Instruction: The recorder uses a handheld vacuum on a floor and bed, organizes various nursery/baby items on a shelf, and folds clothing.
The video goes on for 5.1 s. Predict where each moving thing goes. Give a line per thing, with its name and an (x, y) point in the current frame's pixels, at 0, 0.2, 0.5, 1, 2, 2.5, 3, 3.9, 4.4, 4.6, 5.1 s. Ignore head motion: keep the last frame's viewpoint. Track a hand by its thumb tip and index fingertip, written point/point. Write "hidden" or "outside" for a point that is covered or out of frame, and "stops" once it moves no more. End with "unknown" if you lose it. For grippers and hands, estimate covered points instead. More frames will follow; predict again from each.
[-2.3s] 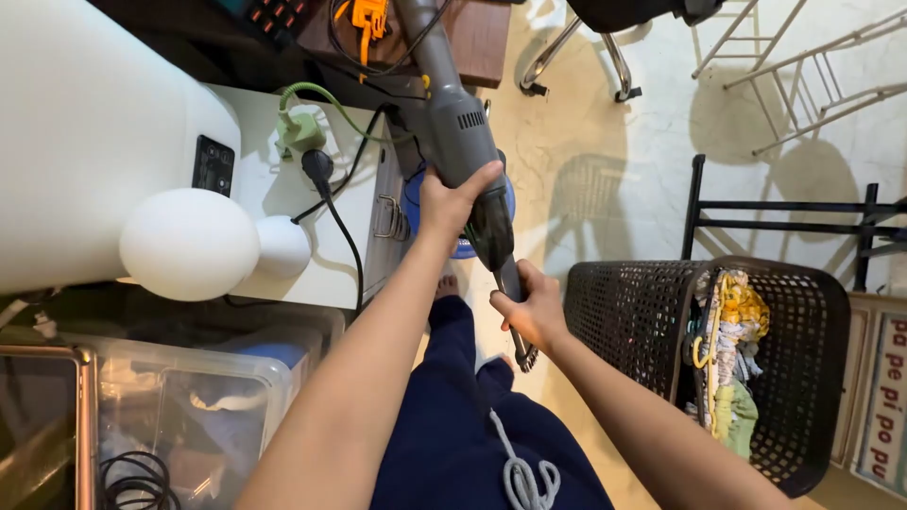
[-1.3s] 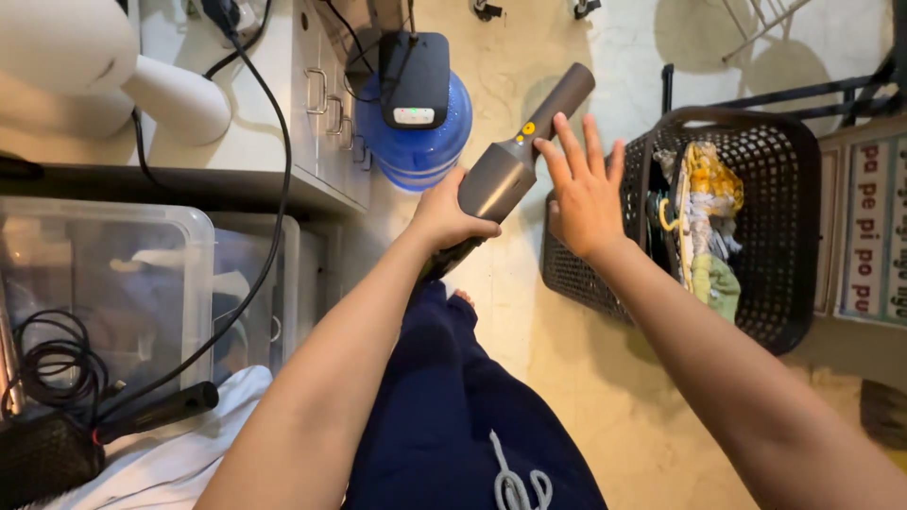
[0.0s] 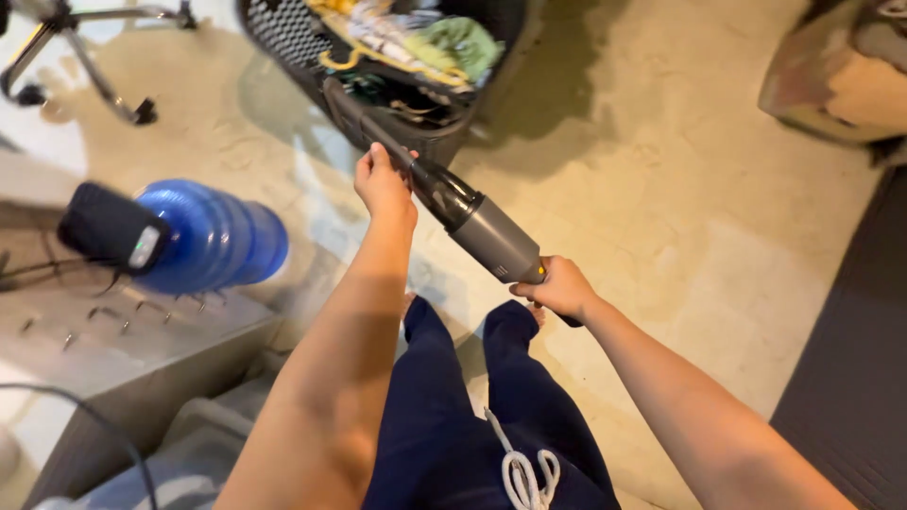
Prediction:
gray handheld vacuum: (485, 232) (550, 239) (647, 249) (790, 229) (885, 116) outside outside outside outside outside outside
left hand: (371, 144)/(384, 146) (438, 130)/(456, 130) (564, 120)/(580, 130) (818, 236)/(770, 200) outside/(853, 123) outside outside outside/(829, 10) (757, 26)/(722, 20) (728, 33)/(703, 17) outside/(658, 14)
right hand: (515, 291)/(521, 285) (576, 300)/(579, 295) (669, 312)/(666, 309) (790, 282)/(760, 294) (885, 161)/(853, 176) outside outside (891, 16)/(874, 27) (795, 10)/(789, 17) (760, 14)/(757, 19) (702, 7)/(697, 12)

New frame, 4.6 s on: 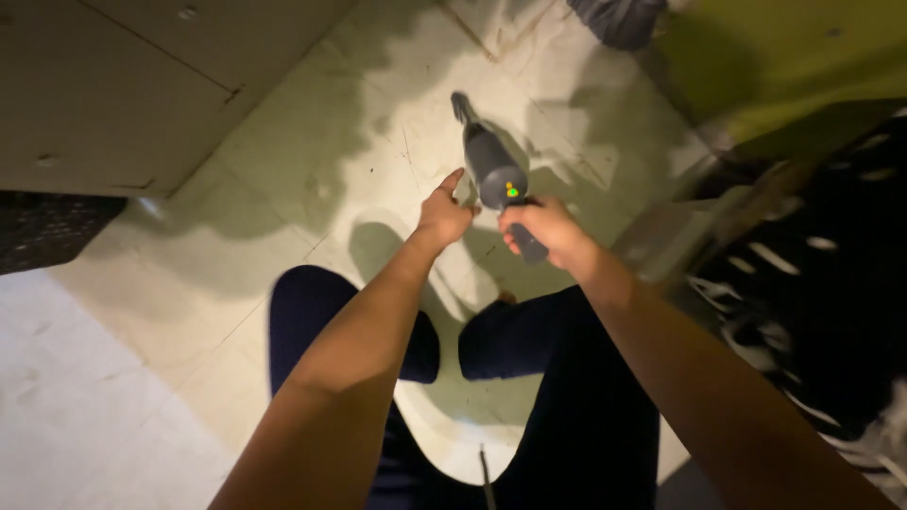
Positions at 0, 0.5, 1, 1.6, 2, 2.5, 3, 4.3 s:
gray handheld vacuum: (490, 162) (453, 108) (463, 95) (442, 72) (419, 66) (329, 165) (468, 117) (465, 93)
left hand: (481, 217)/(463, 169) (463, 127)/(439, 125) (474, 102)/(450, 102) (414, 126)/(389, 123) (397, 126)/(375, 129) (321, 183)/(320, 172) (376, 133)/(361, 126) (294, 185)/(285, 191)
right hand: (501, 222)/(501, 225) (465, 152)/(462, 156) (463, 134)/(484, 104) (462, 85)/(473, 66) (430, 84)/(444, 59) (361, 191)/(359, 163) (528, 117)/(521, 112) (506, 108)/(509, 95)

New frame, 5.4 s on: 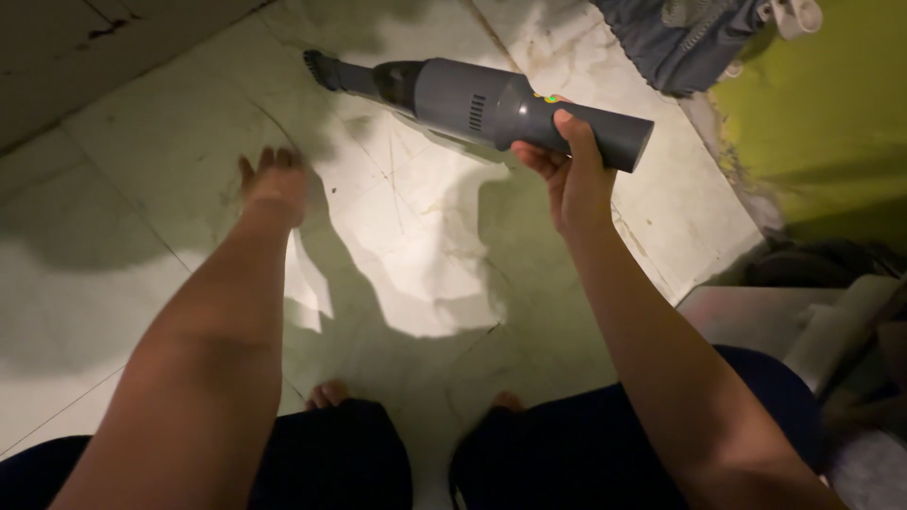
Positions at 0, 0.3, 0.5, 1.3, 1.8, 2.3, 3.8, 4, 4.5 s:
gray handheld vacuum: (465, 102) (455, 89) (508, 76) (659, 81) (596, 5) (479, 4) (505, 121) (578, 143) (763, 203)
left hand: (293, 193)/(297, 151) (283, 203)/(292, 147) (300, 188)/(308, 147) (456, 175)/(447, 129) (416, 206)/(417, 155) (412, 198)/(419, 157) (375, 181)/(330, 148) (452, 160)/(430, 121) (558, 187)/(553, 182)
right hand: (566, 116)/(554, 101) (551, 109)/(548, 97) (581, 114)/(587, 96) (678, 118)/(706, 105) (601, 11)/outside (506, 47)/(526, 17) (565, 179)/(578, 146) (616, 207)/(635, 182) (753, 238)/(784, 239)

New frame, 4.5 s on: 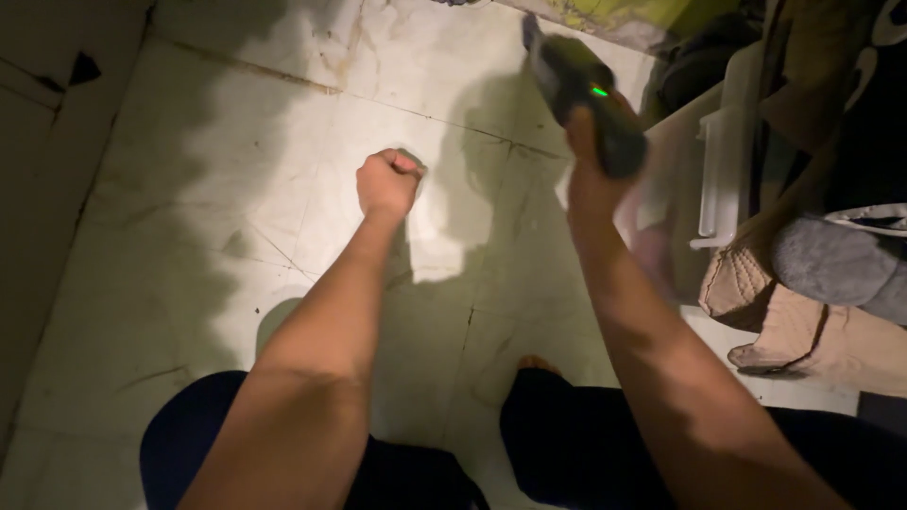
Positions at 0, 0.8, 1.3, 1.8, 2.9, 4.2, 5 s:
gray handheld vacuum: (571, 76) (512, 74) (489, 60) (337, 69) (139, 207) (167, 290) (110, 302)
left hand: (419, 174)/(412, 173) (401, 185)/(388, 178) (372, 192)/(352, 176) (320, 239)/(298, 218) (238, 322)/(236, 322) (262, 305)/(227, 310) (108, 320)/(149, 250)
right hand: (584, 115)/(613, 94) (556, 97)/(576, 70) (529, 92)/(550, 66) (396, 77)/(408, 49) (209, 208)/(200, 163) (235, 251)/(228, 219) (183, 315)/(155, 267)

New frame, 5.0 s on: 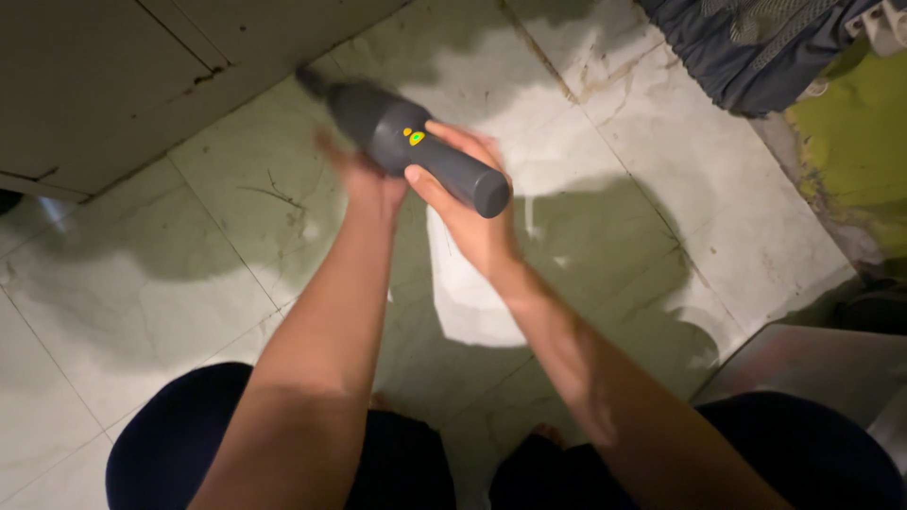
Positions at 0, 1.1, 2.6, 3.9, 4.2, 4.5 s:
gray handheld vacuum: (385, 125) (556, 34) (718, 174) (808, 242) (843, 289) (797, 268)
left hand: (316, 134)/(378, 109) (499, 147)/(480, 129) (610, 226)/(598, 211) (620, 229)/(618, 203) (640, 239)/(637, 211) (647, 251)/(642, 210)
right hand: (412, 174)/(434, 125) (551, 101)/(563, 70) (696, 256)/(725, 234) (752, 286)/(755, 289) (781, 318)/(793, 316) (757, 325)/(763, 320)

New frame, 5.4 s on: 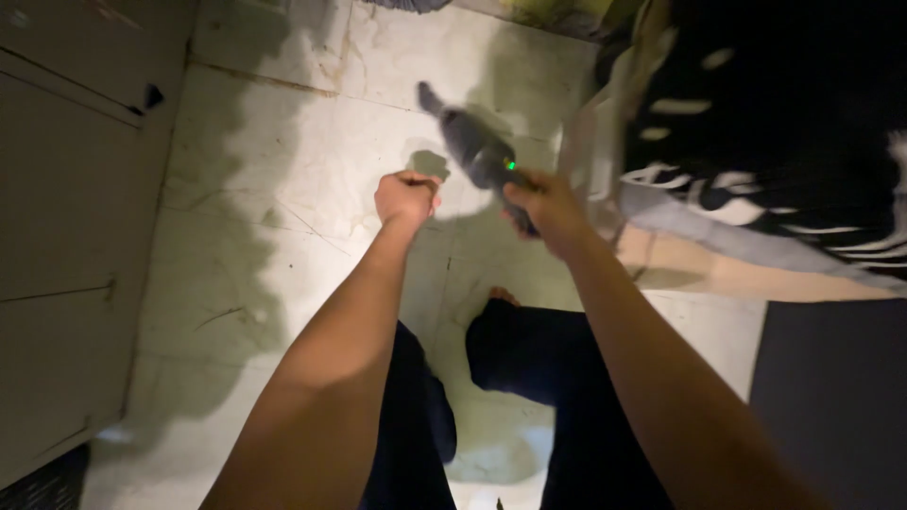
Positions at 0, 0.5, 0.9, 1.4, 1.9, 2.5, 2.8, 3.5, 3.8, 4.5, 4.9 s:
gray handheld vacuum: (475, 147) (559, 116) hidden hidden hidden outside outside outside outside outside outside
left hand: (433, 180)/(436, 184) (521, 43)/(523, 79) unknown
right hand: (509, 186)/(507, 179) (706, 247)/(558, 307) unknown

